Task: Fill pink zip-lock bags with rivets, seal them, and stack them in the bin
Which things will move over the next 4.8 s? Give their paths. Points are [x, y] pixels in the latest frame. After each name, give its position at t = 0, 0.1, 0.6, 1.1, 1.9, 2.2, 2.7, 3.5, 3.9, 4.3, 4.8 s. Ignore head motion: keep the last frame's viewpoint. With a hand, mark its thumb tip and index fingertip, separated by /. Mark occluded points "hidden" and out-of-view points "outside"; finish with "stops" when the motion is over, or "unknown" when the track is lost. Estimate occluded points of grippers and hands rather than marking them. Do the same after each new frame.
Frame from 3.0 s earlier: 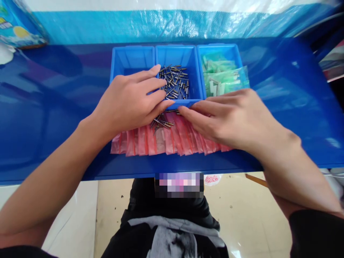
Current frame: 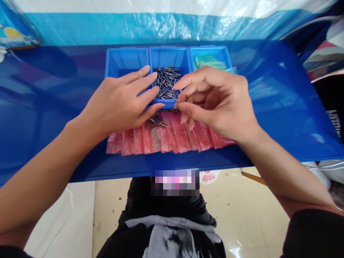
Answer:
metal rivet: [176, 105] [179, 93] hidden hidden hidden hidden hidden hidden hidden hidden hidden
left hand: [159, 104]/[157, 92] [159, 105]/[160, 93] [157, 101]/[161, 91] [157, 102]/[159, 95] [157, 103]/[157, 93] [156, 101]/[161, 95] [155, 99]/[158, 92] stops
right hand: [180, 105]/[175, 93] [184, 97]/[181, 88] [173, 120]/[166, 120] [179, 112]/[177, 118] [183, 102]/[172, 107] [167, 126]/[159, 123] [165, 124]/[155, 123] [175, 110]/[163, 108] [162, 125]/[158, 125] [164, 126]/[155, 127] [186, 95]/[182, 69]

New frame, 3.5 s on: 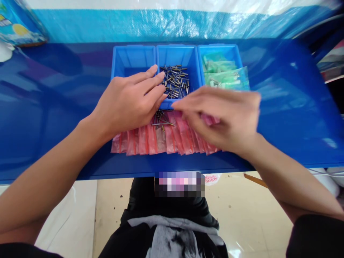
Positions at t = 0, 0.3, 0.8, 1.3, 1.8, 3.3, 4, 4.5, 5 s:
right hand: [184, 110]/[171, 108] [169, 125]/[164, 126] [170, 127]/[161, 128] [196, 95]/[194, 68] [167, 133]/[162, 131] [195, 98]/[178, 79] [163, 135]/[163, 133] [202, 84]/[186, 77] [164, 126]/[163, 128]

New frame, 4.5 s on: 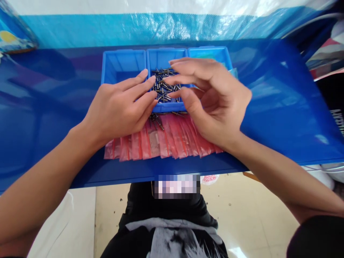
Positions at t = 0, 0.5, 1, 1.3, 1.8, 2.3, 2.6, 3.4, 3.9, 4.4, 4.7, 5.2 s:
right hand: [189, 89]/[172, 84] [156, 130]/[157, 132] [158, 134]/[162, 135] [158, 134]/[164, 136] [171, 110]/[168, 104] [179, 112]/[170, 107] [188, 107]/[177, 107] [162, 132]/[164, 131] [170, 111]/[166, 119] [171, 116]/[162, 123] [163, 126]/[161, 127] [157, 124]/[157, 124]

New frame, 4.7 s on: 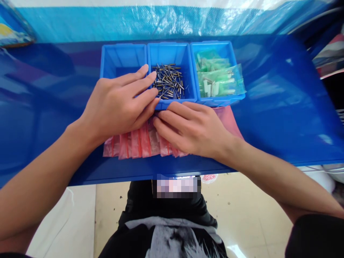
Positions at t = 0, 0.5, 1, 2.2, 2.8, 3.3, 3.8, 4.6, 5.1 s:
right hand: [164, 124]/[161, 125] [157, 121]/[157, 121] [164, 127]/[165, 131] [177, 108]/[167, 108] [167, 118]/[166, 124] [169, 115]/[164, 118] [164, 118]/[157, 122] [196, 65]/[186, 60] [193, 112]/[190, 119]

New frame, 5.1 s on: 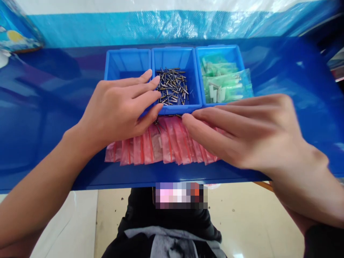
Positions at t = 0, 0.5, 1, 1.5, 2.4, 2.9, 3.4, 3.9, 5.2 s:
metal rivet: hidden hidden hidden hidden [179, 120] [187, 110] [190, 84] hidden hidden
right hand: [198, 120]/[195, 126] [189, 119]/[177, 121] [211, 92]/[198, 89] [192, 119]/[187, 126] [190, 119]/[187, 110] [182, 118]/[175, 104] [204, 83]/[191, 74] [165, 136]/[157, 131] unknown

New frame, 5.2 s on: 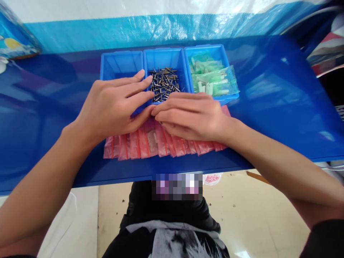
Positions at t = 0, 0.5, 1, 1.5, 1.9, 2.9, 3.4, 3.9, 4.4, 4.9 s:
metal rivet: hidden [172, 103] [172, 96] [172, 90] hidden hidden hidden hidden hidden hidden
left hand: [149, 108]/[155, 97] [150, 109]/[155, 97] [149, 108]/[154, 98] [150, 107]/[154, 98] [149, 106]/[154, 96] [150, 106]/[152, 96] [150, 104]/[153, 98] [150, 105]/[154, 98] [150, 106]/[152, 98] [147, 97]/[152, 91]

